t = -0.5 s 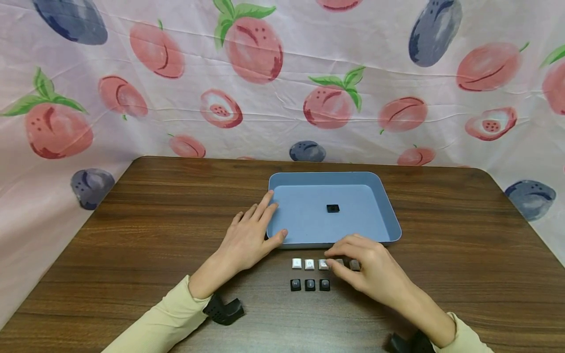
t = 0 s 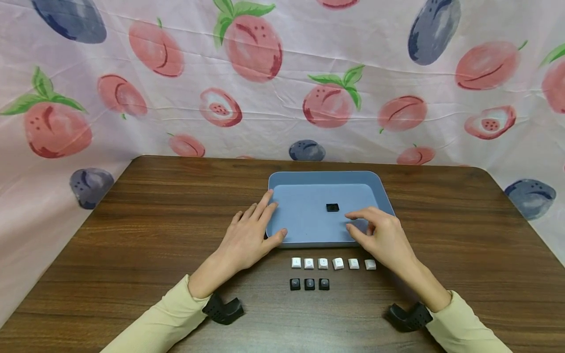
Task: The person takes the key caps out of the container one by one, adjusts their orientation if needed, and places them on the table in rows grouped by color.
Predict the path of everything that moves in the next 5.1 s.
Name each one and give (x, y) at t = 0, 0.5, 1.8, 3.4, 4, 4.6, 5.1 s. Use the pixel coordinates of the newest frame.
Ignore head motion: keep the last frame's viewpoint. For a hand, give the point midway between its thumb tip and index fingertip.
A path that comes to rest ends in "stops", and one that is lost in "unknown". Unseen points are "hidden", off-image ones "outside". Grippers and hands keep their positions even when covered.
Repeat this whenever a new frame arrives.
wide black keycap: (332, 207) (332, 207) (339, 218) (341, 225) (342, 227) (339, 225) (336, 227)
right hand: (336, 222) (325, 215) (326, 223) (330, 223) (330, 223) (332, 224) (327, 227)

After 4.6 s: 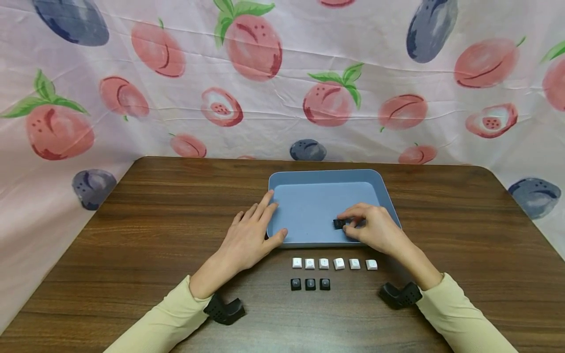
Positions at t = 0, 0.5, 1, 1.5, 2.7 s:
wide black keycap: (340, 224) (337, 226) (338, 221) (348, 242) (336, 295)
right hand: (332, 222) (328, 225) (328, 223) (338, 246) (325, 294)

